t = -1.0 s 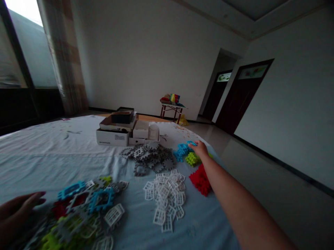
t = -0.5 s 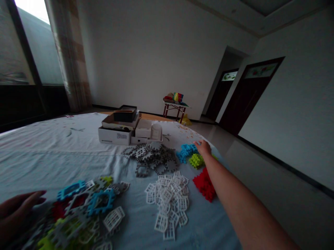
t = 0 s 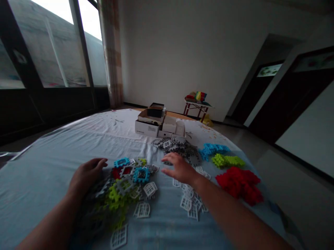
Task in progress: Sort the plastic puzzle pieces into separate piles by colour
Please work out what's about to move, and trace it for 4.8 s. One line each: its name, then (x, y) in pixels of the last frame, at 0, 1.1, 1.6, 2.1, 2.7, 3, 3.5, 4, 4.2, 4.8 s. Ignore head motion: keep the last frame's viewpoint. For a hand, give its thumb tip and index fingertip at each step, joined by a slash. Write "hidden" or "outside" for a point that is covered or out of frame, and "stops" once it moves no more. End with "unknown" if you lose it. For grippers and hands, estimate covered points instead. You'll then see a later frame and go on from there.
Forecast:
blue square frame piece: (141, 175) (221, 142) (227, 143) hidden hidden hidden hidden hidden hidden hidden
white window grid piece: (150, 189) (150, 189) (150, 189) (150, 189) (155, 187) (156, 188) (160, 191) stops
right hand: (162, 171)/(161, 162) (218, 144)/(220, 142) (225, 145)/(228, 145) (218, 146)/(216, 145) (153, 195)/(153, 185) (158, 191)/(155, 182) (205, 175)/(202, 169) (206, 178)/(202, 175) stops

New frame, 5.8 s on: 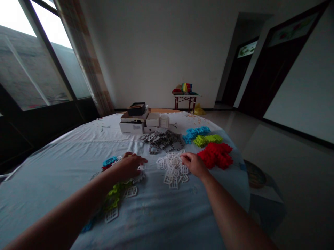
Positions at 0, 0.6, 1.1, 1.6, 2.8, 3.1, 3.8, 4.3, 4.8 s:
left hand: (139, 171)/(147, 163) (156, 168)/(154, 164) (137, 180)/(137, 181) (139, 152)/(137, 154) (138, 165)/(140, 159) (144, 160)/(143, 156) (143, 149)/(144, 151) (153, 153)/(153, 150) (141, 183)/(136, 179)

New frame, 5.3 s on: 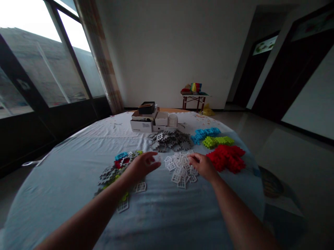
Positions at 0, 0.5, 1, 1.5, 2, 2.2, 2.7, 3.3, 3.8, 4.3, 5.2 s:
grey gear piece: hidden (148, 159) (148, 159) (148, 159) (148, 159) (148, 159) (147, 158) (146, 157) (152, 134) hidden hidden
left hand: (160, 165)/(157, 156) (126, 205)/(137, 193) (128, 211)/(128, 201) (156, 162)/(156, 156) (141, 192)/(144, 182) (141, 192)/(144, 185) (165, 153)/(163, 153) (149, 161)/(149, 155) (154, 130)/(151, 133) (119, 137)/(120, 140) (103, 151)/(106, 152)
right hand: (190, 158)/(188, 158) (189, 159)/(187, 159) (189, 160)/(188, 160) (191, 158)/(190, 158) (198, 159)/(196, 160) (198, 160)/(196, 160) (196, 159)/(193, 159) (193, 160)/(190, 161) (195, 159)/(192, 160) (195, 160)/(194, 160) (134, 178)/(131, 174)

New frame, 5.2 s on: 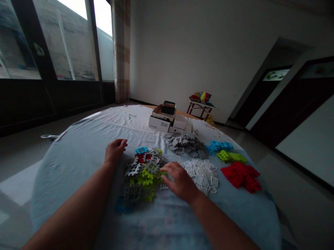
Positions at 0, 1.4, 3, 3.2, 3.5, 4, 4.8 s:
blue open frame piece: (141, 150) (141, 150) (218, 141) (215, 141) hidden hidden hidden
grey square frame piece: (148, 157) (148, 157) (148, 157) (148, 157) (148, 157) (148, 157) (179, 139)
right hand: (164, 177)/(161, 171) (148, 151)/(150, 146) (218, 140)/(222, 138) (212, 139)/(215, 136) (180, 143)/(178, 140) (150, 163)/(148, 157) (179, 136)/(180, 135)

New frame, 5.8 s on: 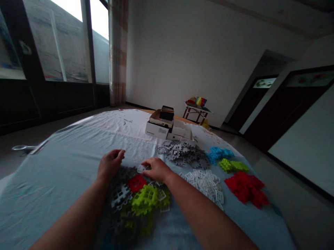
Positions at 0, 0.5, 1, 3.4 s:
left hand: (126, 151)/(124, 153) (126, 151)/(124, 153) (125, 152)/(124, 153) (120, 151)/(117, 150)
right hand: (142, 173)/(140, 165) (142, 172)/(142, 165) (158, 166)/(158, 164) (229, 167)/(223, 162)

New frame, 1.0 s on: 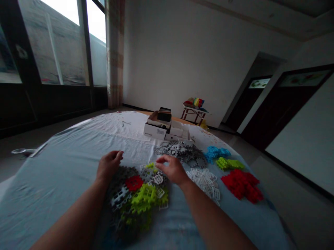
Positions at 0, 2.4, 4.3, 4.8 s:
lime green gear piece: (151, 167) (151, 167) (205, 150) hidden
left hand: (123, 152)/(122, 154) (118, 152)/(115, 152) unknown
right hand: (156, 165)/(156, 164) (224, 164)/(218, 160) (213, 151)/(212, 150) unknown

